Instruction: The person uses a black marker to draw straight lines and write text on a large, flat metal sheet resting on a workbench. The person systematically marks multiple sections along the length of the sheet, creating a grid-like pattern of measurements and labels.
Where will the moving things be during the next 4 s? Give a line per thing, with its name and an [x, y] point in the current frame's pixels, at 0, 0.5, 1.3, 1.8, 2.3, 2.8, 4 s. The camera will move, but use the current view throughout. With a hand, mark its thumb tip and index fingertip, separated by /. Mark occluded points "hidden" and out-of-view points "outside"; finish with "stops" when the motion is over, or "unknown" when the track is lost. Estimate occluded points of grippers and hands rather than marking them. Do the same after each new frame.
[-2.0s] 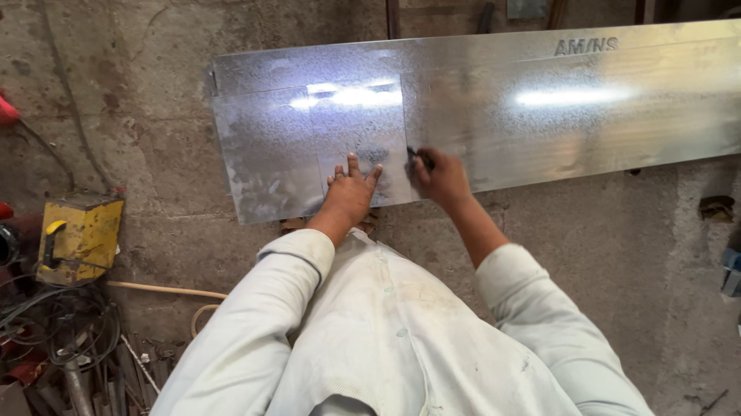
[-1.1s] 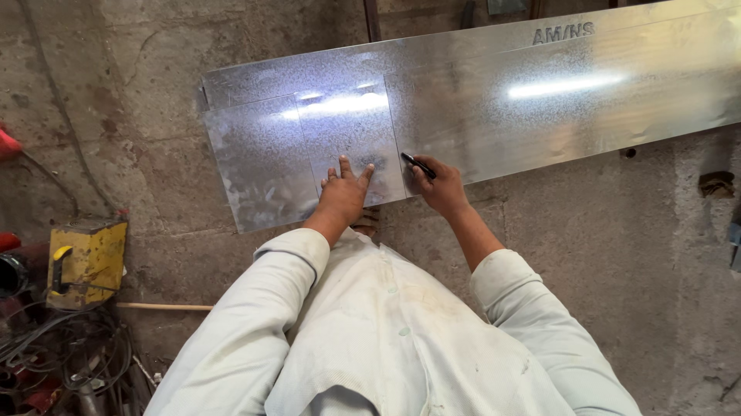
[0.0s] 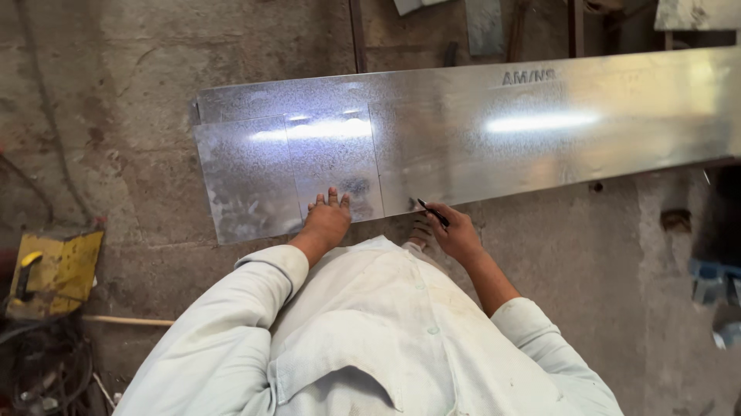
black marker: [433, 213] [443, 207] [415, 192] stops
small rectangular metal template plate: [333, 166] [313, 180] [378, 169] stops
left hand: [338, 216]/[345, 194] [330, 245]/[336, 221] [331, 244]/[315, 197] [346, 232]/[342, 197] stops
right hand: [429, 215]/[428, 205] [440, 212]/[437, 203] [409, 228]/[409, 199] [407, 221]/[409, 194] stops

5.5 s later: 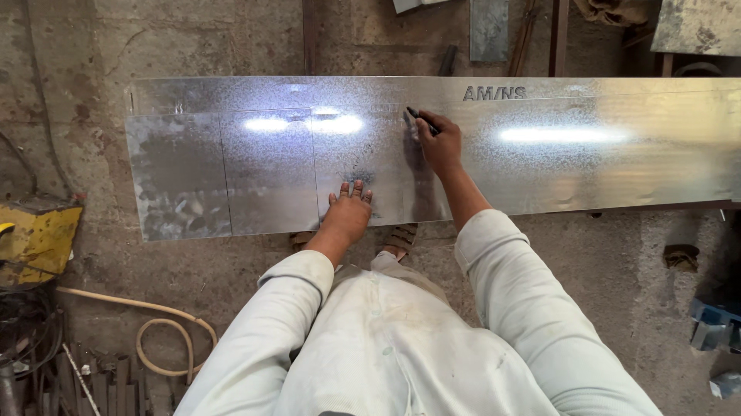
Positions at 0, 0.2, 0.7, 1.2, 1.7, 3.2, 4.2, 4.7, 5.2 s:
black marker: [423, 119] [417, 114] [413, 113] [408, 164] [409, 239] [477, 193] [470, 181] stops
small rectangular metal template plate: [362, 165] [362, 163] [361, 164] [357, 165] [349, 165] [435, 171] [425, 155] stops
left hand: [358, 210]/[369, 190] [358, 210]/[369, 189] [359, 209]/[369, 190] [355, 210]/[367, 187] [350, 211]/[361, 188] [422, 231]/[423, 192] [391, 223]/[391, 187] stops
right hand: [420, 120]/[421, 112] [415, 117]/[419, 106] [411, 116]/[413, 107] [408, 168]/[409, 161] [407, 243]/[406, 232] [463, 233]/[472, 198] [456, 218]/[464, 186] stops

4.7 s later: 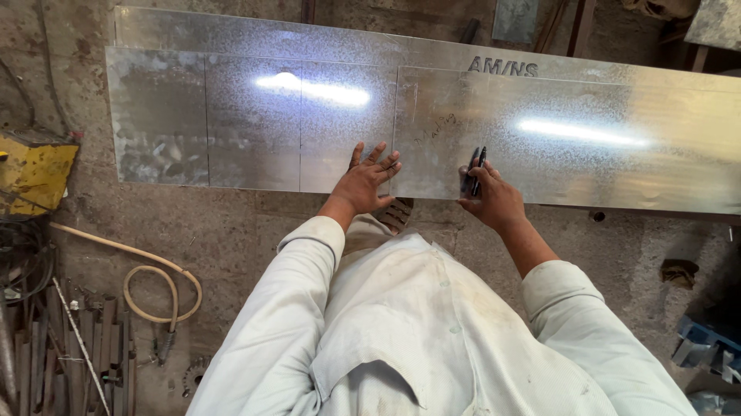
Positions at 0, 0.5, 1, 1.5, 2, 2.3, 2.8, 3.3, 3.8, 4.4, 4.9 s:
black marker: [478, 169] [480, 169] [480, 168] [479, 169] [478, 169] [478, 170] [473, 219] [465, 200] [436, 172] [386, 138] [452, 134]
small rectangular metal template plate: [439, 135] [441, 134] [443, 134] [441, 135] [437, 134] [443, 135] [441, 194] [439, 175] [404, 138] [387, 116] [342, 112]
left hand: [391, 201]/[398, 165] [393, 200]/[400, 165] [393, 199]/[400, 165] [393, 200]/[399, 166] [391, 199]/[398, 165] [392, 199]/[399, 165] [389, 244]/[395, 210] [382, 229]/[388, 194] [349, 197]/[357, 161] [342, 160]/[361, 136] [338, 161]/[359, 140]
right hand: [460, 204]/[474, 172] [461, 204]/[475, 173] [463, 203]/[476, 172] [463, 203]/[475, 172] [459, 204]/[473, 173] [461, 204]/[473, 175] [462, 248]/[470, 217] [451, 232]/[461, 203] [422, 203]/[431, 172] [372, 181]/[381, 150] [448, 123]/[443, 126]

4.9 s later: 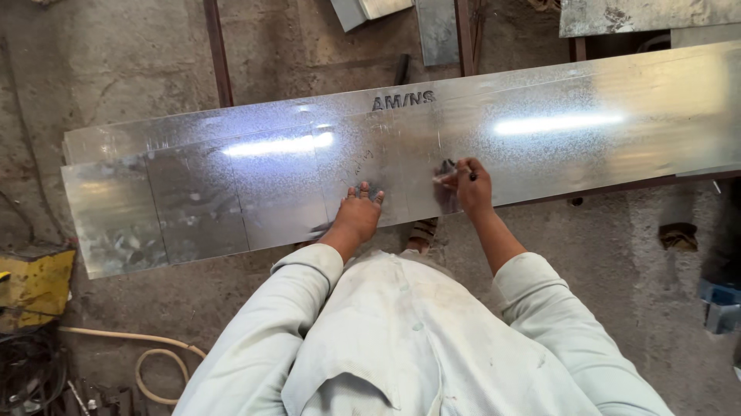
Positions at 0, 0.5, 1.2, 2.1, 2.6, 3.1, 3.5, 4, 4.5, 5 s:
black marker: [462, 169] [427, 132] [416, 115] [426, 215] [433, 152] [430, 123] [419, 108] [422, 146] [427, 212] [446, 196]
left hand: [368, 215]/[381, 192] [370, 212]/[383, 191] [372, 210]/[385, 191] [372, 207]/[385, 185] [373, 210]/[388, 186] [378, 208]/[391, 187] [380, 206]/[392, 185] [381, 205]/[392, 184] [373, 206]/[386, 183] [371, 218]/[378, 193]
right hand: [457, 161]/[452, 163] [425, 132]/[424, 128] [413, 117]/[413, 111] [426, 220]/[421, 208] [433, 158]/[430, 151] [428, 127]/[427, 120] [418, 111]/[421, 103] [421, 149]/[424, 142] [426, 218]/[429, 209] [443, 205]/[444, 194]

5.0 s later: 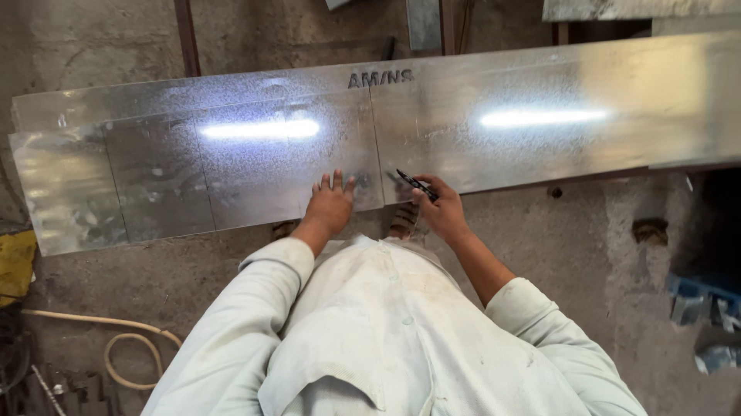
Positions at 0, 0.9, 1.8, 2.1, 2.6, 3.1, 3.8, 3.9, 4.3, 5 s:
black marker: [417, 185] [416, 176] [409, 170] [410, 172] [409, 174] [409, 173] [414, 176] [415, 174] stops
small rectangular metal template plate: [336, 153] [372, 156] [366, 148] [366, 149] [367, 148] [367, 149] [368, 148] [369, 147] [372, 146] [377, 144]
left hand: [342, 205]/[349, 179] [380, 219]/[387, 192] [337, 220]/[333, 192] [337, 219]/[333, 192] [336, 220]/[332, 195] [336, 219]/[332, 195] [342, 218]/[338, 193] [342, 217]/[338, 193] [342, 216]/[339, 192] [347, 214]/[344, 189]
right hand: [413, 194]/[414, 183] [411, 220]/[408, 182] [408, 209]/[403, 176] [408, 209]/[405, 179] [408, 207]/[403, 181] [409, 209]/[404, 181] [411, 207]/[409, 184] stops

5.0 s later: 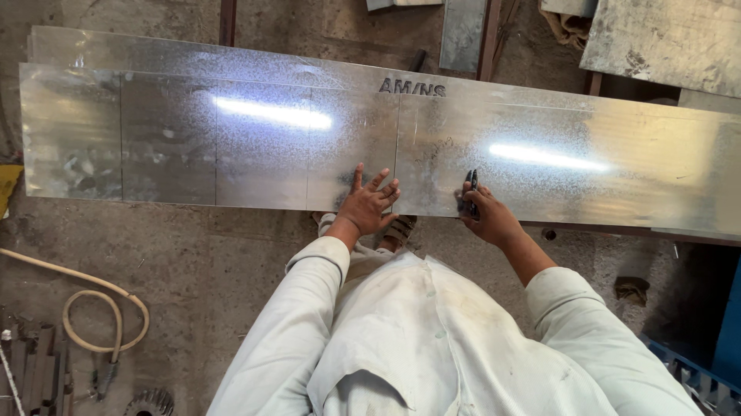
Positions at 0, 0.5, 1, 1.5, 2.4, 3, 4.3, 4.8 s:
black marker: [474, 190] [475, 191] [471, 190] [500, 147] [488, 122] [487, 114] [488, 222] [531, 260]
small rectangular metal template plate: [440, 156] [442, 159] [434, 161] [426, 160] [423, 157] [423, 157] [424, 158] [446, 187]
left hand: [395, 216]/[397, 192] [404, 220]/[402, 190] [433, 200]/[444, 183] [423, 203]/[438, 185] [421, 198]/[431, 183] [422, 198]/[432, 185] [417, 213]/[433, 183] [442, 248]/[450, 223]
right hand: [463, 221]/[467, 197] [467, 221]/[468, 198] [460, 220]/[464, 195] [498, 142]/[495, 138] [486, 119]/[483, 113] [484, 113]/[482, 108] [485, 222]/[484, 217] [526, 258]/[521, 250]

